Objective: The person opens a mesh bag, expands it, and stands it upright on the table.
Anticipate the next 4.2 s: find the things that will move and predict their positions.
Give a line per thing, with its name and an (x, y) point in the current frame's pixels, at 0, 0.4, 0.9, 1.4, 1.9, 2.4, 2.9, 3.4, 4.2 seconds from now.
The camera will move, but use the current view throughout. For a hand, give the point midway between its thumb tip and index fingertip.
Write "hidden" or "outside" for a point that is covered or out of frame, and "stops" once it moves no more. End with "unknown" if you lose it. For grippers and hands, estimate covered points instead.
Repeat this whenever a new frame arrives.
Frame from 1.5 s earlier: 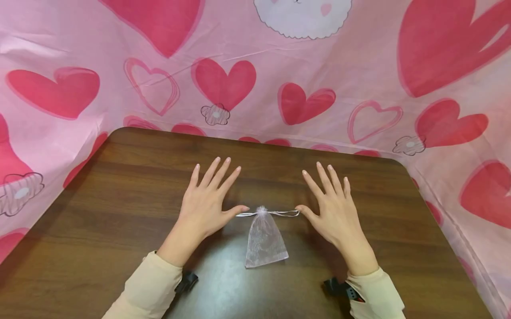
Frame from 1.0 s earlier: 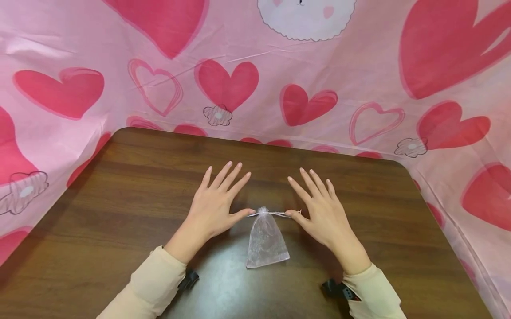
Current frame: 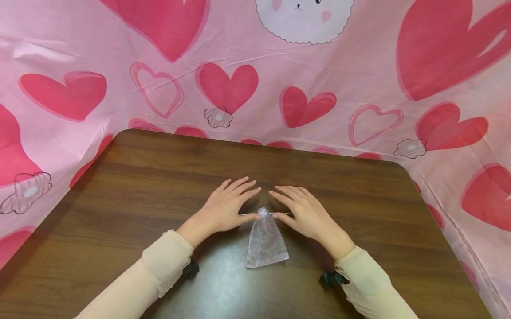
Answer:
sheer white mesh drawstring bag: (266, 240) (266, 240) (267, 244) (269, 249) (274, 255) (269, 250) (272, 235) (268, 230) (268, 225)
left hand: (260, 204) (260, 211) (262, 218) (263, 221) (265, 223) (264, 218) (265, 216) stops
right hand: (272, 206) (269, 210) (268, 217) (269, 221) (270, 222) (273, 220) (276, 214) stops

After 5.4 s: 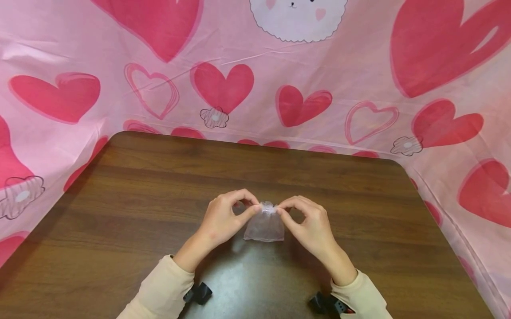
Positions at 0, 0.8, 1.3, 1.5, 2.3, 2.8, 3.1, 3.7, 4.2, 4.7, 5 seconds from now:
sheer white mesh drawstring bag: (265, 223) (265, 221) (265, 221) (265, 221) (263, 222) (264, 222) (264, 221) (266, 222) (266, 226) (267, 231) (265, 234)
left hand: (259, 209) (256, 207) (256, 207) (255, 207) (251, 201) (251, 202) (251, 202) (249, 203) (249, 204) (247, 207) (246, 210)
right hand: (277, 211) (278, 211) (280, 210) (281, 209) (287, 208) (288, 207) (289, 207) (290, 208) (291, 211) (290, 213) (289, 216)

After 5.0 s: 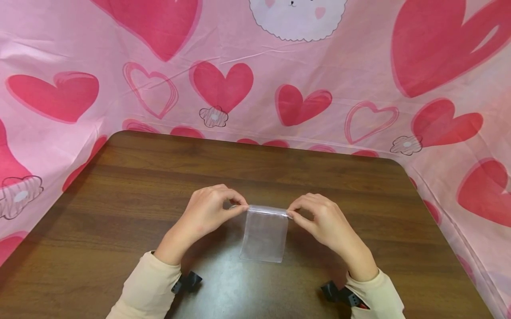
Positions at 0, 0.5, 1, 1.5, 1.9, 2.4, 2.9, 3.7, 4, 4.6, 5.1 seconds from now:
sheer white mesh drawstring bag: (265, 234) (268, 227) (268, 218) (266, 207) (267, 208) (269, 207) (272, 201) (272, 190) (275, 203) (269, 199) (278, 196)
left hand: (245, 209) (250, 205) (252, 210) (250, 201) (251, 198) (255, 202) (256, 205) (254, 197) (257, 205) (251, 197) (252, 198)
right hand: (289, 215) (292, 212) (296, 206) (296, 203) (287, 207) (287, 205) (291, 201) (286, 204) (290, 202) (284, 206) (291, 201)

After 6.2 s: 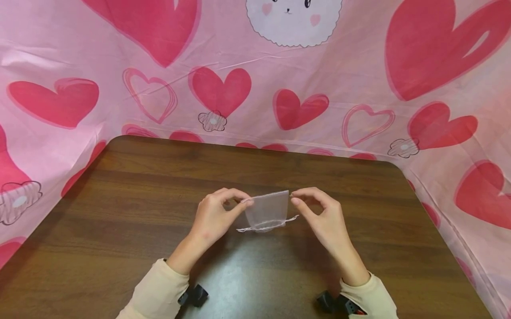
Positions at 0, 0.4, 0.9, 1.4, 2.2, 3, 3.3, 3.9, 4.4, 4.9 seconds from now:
sheer white mesh drawstring bag: (267, 211) (268, 216) (269, 213) (274, 216) (268, 227) (264, 215) (266, 214) (269, 212) (269, 215) (267, 221)
left hand: (251, 203) (256, 208) (256, 209) (265, 213) (265, 223) (264, 215) (264, 216) (263, 215) (261, 219) (267, 216)
right hand: (293, 199) (281, 208) (280, 215) (282, 213) (278, 216) (272, 215) (272, 217) (277, 213) (277, 215) (272, 220)

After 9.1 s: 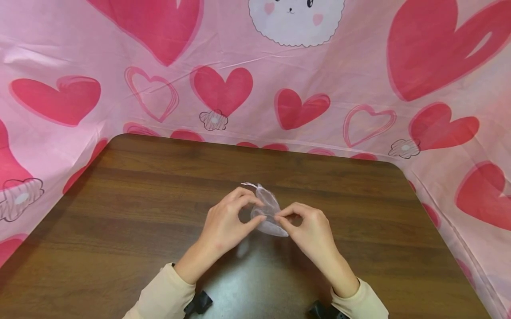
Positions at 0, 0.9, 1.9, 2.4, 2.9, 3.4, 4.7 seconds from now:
sheer white mesh drawstring bag: (268, 214) (264, 219) (265, 223) (262, 216) (261, 214) (256, 212) (268, 224)

